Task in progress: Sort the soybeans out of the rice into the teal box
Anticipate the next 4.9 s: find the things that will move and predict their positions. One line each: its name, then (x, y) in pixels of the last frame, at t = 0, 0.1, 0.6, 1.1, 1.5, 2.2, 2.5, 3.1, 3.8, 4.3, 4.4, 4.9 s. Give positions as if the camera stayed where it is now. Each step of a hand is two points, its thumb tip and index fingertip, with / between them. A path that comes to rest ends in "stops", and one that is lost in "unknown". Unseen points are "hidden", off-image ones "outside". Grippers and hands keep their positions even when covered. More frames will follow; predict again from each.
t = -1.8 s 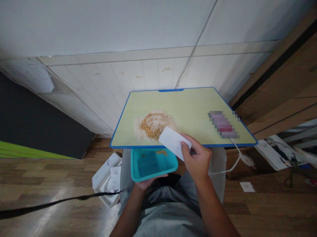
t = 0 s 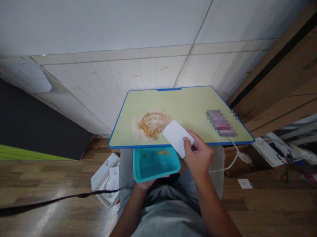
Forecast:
white card: (178, 138) (175, 139) (180, 136) (182, 136) (182, 136) (184, 135) (181, 136) (176, 134) (172, 133) (170, 133) (170, 134) (176, 137)
left hand: (142, 157)/(154, 154) (142, 156)/(155, 154) (141, 157)/(153, 154) (143, 157)/(154, 154) (142, 157)/(153, 155) (144, 157)/(156, 154) (148, 156)/(162, 150) (146, 156)/(158, 152) stops
right hand: (185, 137)/(183, 132) (182, 138)/(179, 132) (187, 135)/(185, 130) (189, 135)/(187, 130) (189, 135)/(187, 130) (191, 135)/(189, 130) (189, 135)/(186, 130) (182, 133)/(178, 127) (178, 132)/(172, 127) (177, 132)/(170, 128) (177, 132)/(170, 128) (183, 135)/(179, 131)

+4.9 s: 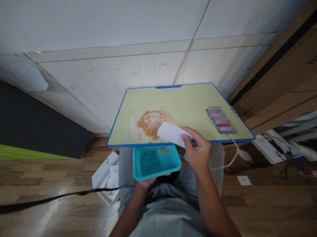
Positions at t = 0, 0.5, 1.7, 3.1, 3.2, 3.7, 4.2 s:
white card: (174, 135) (175, 140) (169, 140) (171, 138) (171, 140) (177, 135) (175, 135)
right hand: (182, 133)/(178, 129) (182, 136)/(176, 132) (176, 137)/(171, 132) (178, 136)/(173, 131) (178, 137)/(172, 132) (184, 133)/(179, 128) (182, 134)/(177, 128)

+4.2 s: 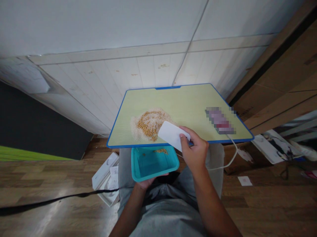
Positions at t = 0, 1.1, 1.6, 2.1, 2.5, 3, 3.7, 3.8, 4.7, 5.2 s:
white card: (174, 136) (166, 132) (167, 135) (165, 135) (165, 137) (166, 138) (168, 140) (171, 139) (170, 140) (168, 140)
right hand: (181, 135)/(176, 128) (172, 132)/(167, 127) (173, 133)/(167, 129) (170, 132)/(164, 130) (170, 133)/(164, 132) (173, 134)/(166, 133) (174, 137)/(168, 134) (177, 137)/(171, 132) (178, 138)/(173, 132) (174, 138)/(170, 132)

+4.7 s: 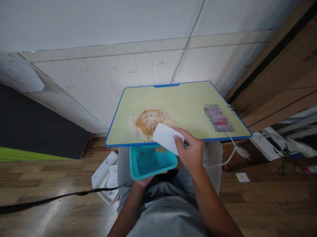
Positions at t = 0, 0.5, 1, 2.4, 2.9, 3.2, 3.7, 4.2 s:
white card: (168, 138) (166, 138) (167, 139) (178, 133) (175, 134) (176, 133) (174, 128) (171, 131)
right hand: (176, 136)/(171, 130) (173, 136)/(168, 130) (174, 137)/(169, 131) (185, 131)/(183, 126) (182, 133)/(178, 127) (183, 132)/(180, 126) (180, 128)/(176, 122) (178, 129)/(173, 124)

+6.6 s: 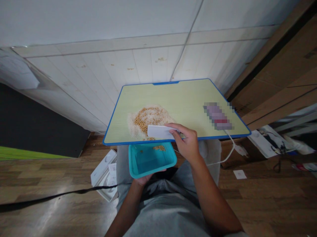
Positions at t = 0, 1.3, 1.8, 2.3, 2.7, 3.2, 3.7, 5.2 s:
white card: (163, 133) (158, 135) (156, 137) (153, 137) (160, 137) (177, 132) (172, 131) (160, 130)
right hand: (169, 129)/(162, 127) (165, 131)/(157, 131) (163, 133)/(155, 132) (161, 134)/(151, 134) (166, 136)/(159, 131) (184, 131)/(181, 125) (179, 131)/(174, 125) (166, 128)/(158, 126)

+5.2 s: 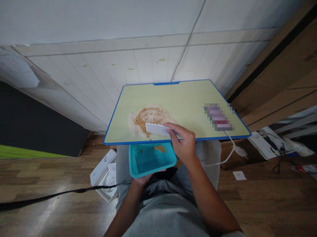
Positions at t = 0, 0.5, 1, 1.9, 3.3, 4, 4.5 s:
white card: (161, 130) (160, 130) (160, 132) (160, 135) (160, 135) (160, 137) (167, 133)
right hand: (167, 128)/(158, 127) (166, 128)/(157, 127) (166, 128)/(157, 128) (166, 130)/(159, 131) (167, 132)/(159, 130) (167, 135)/(160, 130) (174, 132)/(168, 127)

